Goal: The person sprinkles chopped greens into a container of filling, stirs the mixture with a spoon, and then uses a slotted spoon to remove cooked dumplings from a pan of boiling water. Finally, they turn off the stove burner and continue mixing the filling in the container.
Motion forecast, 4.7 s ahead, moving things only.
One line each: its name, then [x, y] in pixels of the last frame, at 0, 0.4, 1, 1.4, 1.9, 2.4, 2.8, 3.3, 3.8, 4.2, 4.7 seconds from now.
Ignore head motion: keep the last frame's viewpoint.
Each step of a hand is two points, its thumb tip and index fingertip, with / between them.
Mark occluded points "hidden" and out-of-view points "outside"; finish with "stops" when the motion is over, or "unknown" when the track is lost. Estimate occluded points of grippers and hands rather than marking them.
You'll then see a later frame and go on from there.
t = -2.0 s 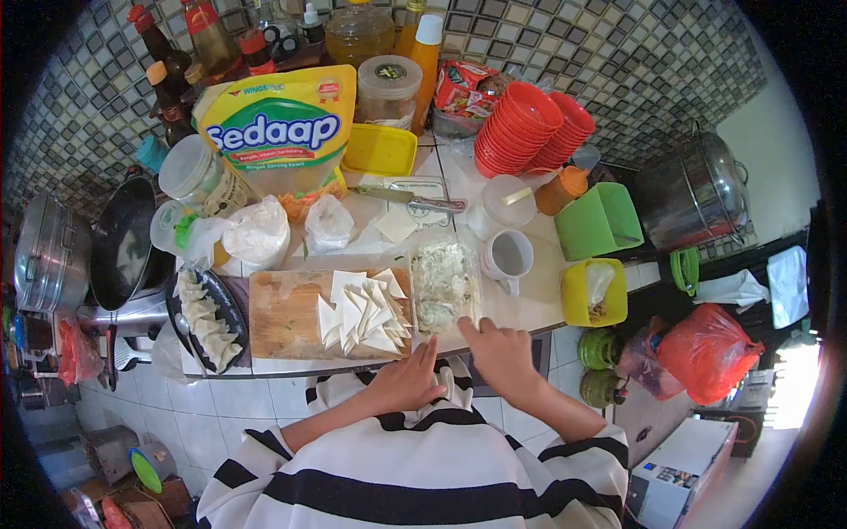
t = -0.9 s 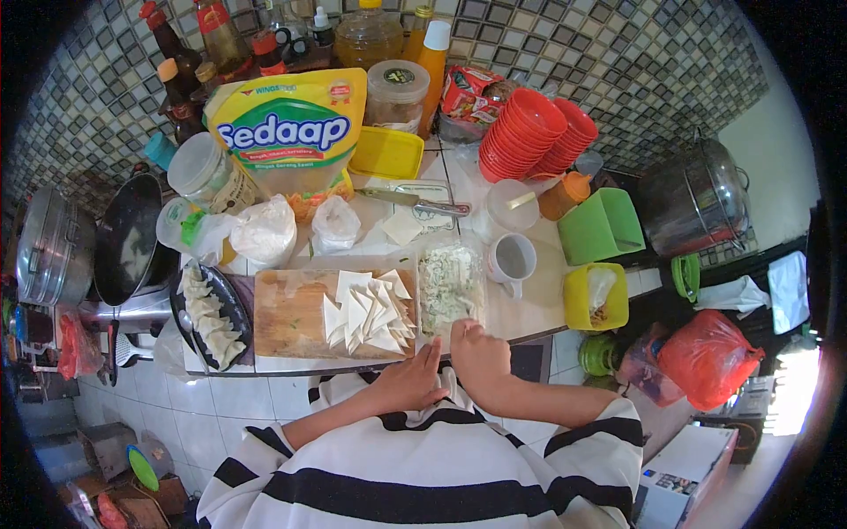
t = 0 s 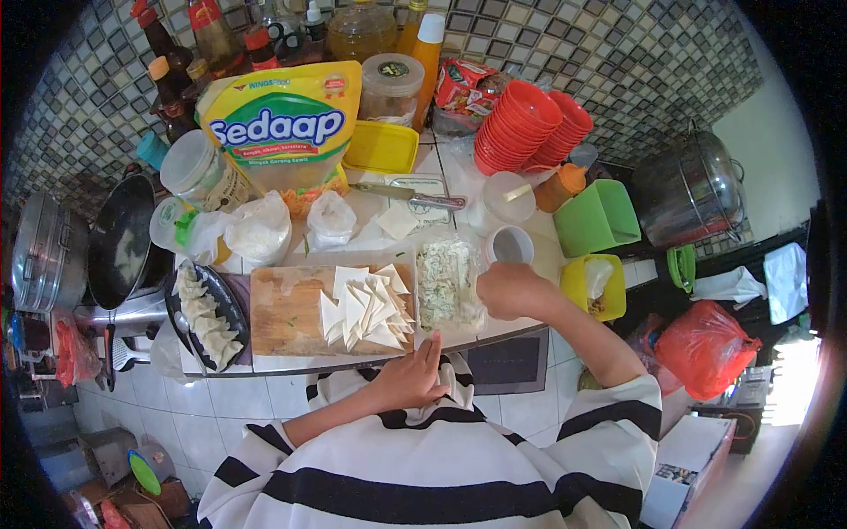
metal spoon: [474, 287] [473, 311] [469, 307] [467, 282] [488, 280] [461, 302] [450, 266] [471, 283] [466, 308] [470, 276] [474, 275]
right hand: [498, 299]/[499, 298] [482, 311]/[488, 321] [474, 312]/[470, 320] [475, 309]/[473, 289] [498, 308]/[497, 290] [477, 331]/[475, 306] [460, 300]/[459, 275] [483, 315]/[479, 289] [488, 339]/[480, 312] [485, 307]/[484, 289] [483, 303]/[485, 287]

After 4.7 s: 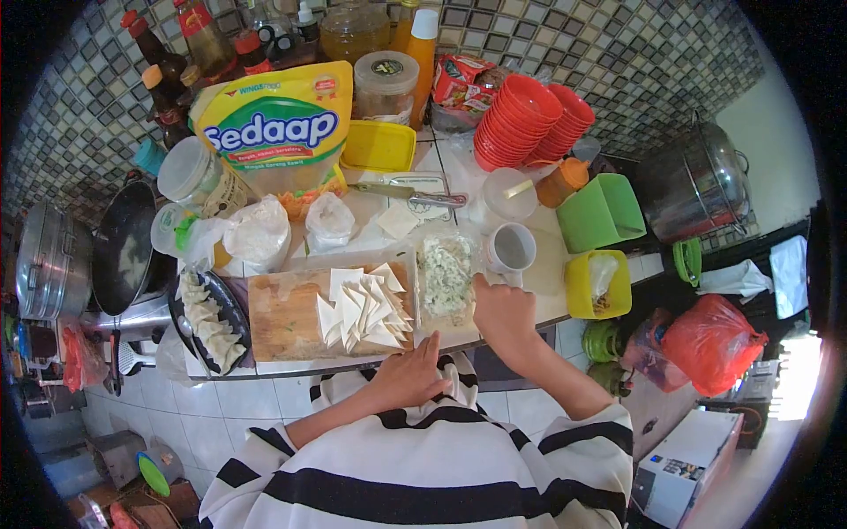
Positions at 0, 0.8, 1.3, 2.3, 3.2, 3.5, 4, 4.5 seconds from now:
metal spoon: [471, 276] [482, 302] [482, 302] [482, 302] [482, 302] [482, 302] [482, 302] [475, 292]
white mug: [510, 250] [511, 249] [514, 252] [489, 253] [493, 250] [524, 245] [513, 252] [513, 252]
left hand: [446, 381]/[431, 332] [447, 380]/[432, 330] [447, 382]/[430, 333] [444, 380]/[432, 331] [445, 382]/[431, 332] [445, 381]/[431, 332] [443, 381]/[432, 330] [436, 361]/[430, 344]
right hand: [483, 302]/[485, 286] [515, 275]/[508, 284] [525, 281]/[517, 293] [501, 289]/[509, 287] [511, 283]/[518, 287] [534, 274]/[522, 286] [517, 284]/[516, 292] [489, 309]/[500, 315]

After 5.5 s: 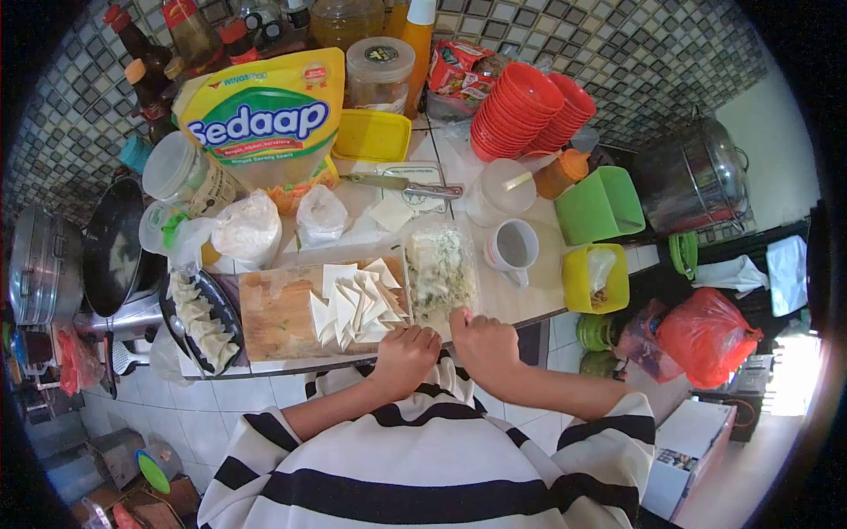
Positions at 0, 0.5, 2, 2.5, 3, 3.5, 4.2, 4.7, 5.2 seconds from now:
metal spoon: [457, 308] [464, 281] [458, 265] [464, 309] [444, 295] [457, 270] [470, 283] [464, 301] [474, 317]
right hand: [469, 330]/[471, 315] [472, 308]/[478, 291] [469, 289]/[470, 273] [481, 332]/[480, 312] [464, 326]/[459, 301] [478, 295]/[472, 273] [494, 312]/[490, 299] [489, 324]/[489, 318] [497, 310]/[498, 317]

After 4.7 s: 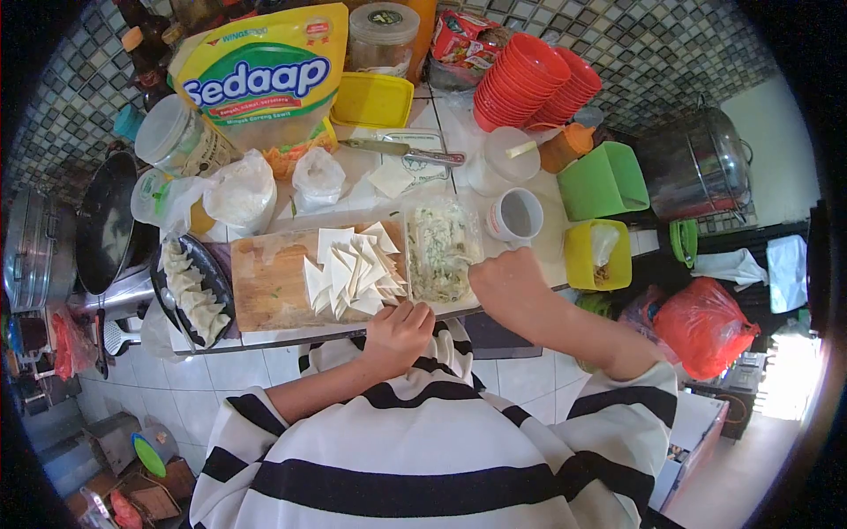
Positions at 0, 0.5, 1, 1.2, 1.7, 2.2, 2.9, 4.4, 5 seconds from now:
metal spoon: [467, 264] [478, 285] [479, 281] [492, 259] [481, 317] [478, 315] [471, 273] [469, 275] [461, 294]
right hand: [492, 292]/[493, 286] [500, 279]/[501, 287] [493, 279]/[488, 293] [500, 278]/[498, 267] [505, 343]/[497, 322] [495, 339]/[493, 323] [487, 279]/[485, 279] [482, 304]/[485, 280] [465, 327]/[472, 297]

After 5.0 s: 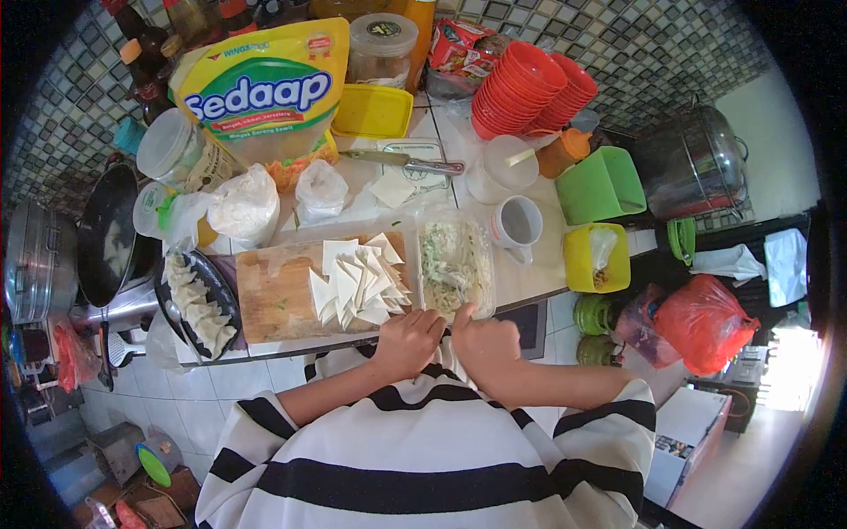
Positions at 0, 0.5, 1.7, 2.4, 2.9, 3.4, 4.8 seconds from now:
metal spoon: [464, 302] [460, 266] [474, 268] [476, 283] [477, 292] [472, 262] [480, 255]
right hand: [469, 333]/[475, 304] [456, 298]/[466, 270] [491, 296]/[492, 289] [506, 302]/[505, 296] [487, 283]/[487, 299] [489, 266]/[481, 276] [498, 279]/[496, 271]

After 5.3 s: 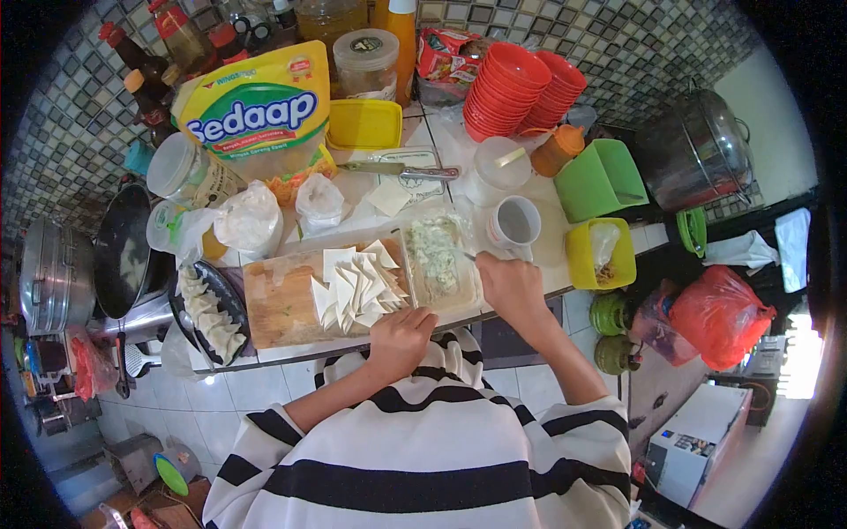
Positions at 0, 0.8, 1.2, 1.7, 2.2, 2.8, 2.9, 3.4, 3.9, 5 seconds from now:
metal spoon: [471, 257] [475, 272] [478, 288] [478, 288] hidden hidden hidden hidden hidden hidden
white slotted spoon: [142, 360] [142, 360] [142, 360] [142, 360] [142, 360] [131, 368] [124, 371] [85, 330] [89, 276] [93, 288]
left hand: [426, 328]/[429, 324] [431, 345]/[432, 337] [395, 420]/[384, 421] [254, 455]/[254, 459] [151, 438]/[156, 445] [148, 427]/[153, 431] [146, 424]/[150, 428] [131, 402]/[133, 405] [127, 396]/[129, 399] [129, 387]/[131, 391]
right hand: [486, 277]/[488, 274] [485, 287]/[504, 278] [485, 327]/[499, 320] [283, 440]/[287, 432] [156, 410]/[154, 401] [146, 379]/[144, 374] [138, 391]/[136, 385] [90, 383]/[93, 379] [89, 304]/[92, 300] [86, 301]/[94, 301]

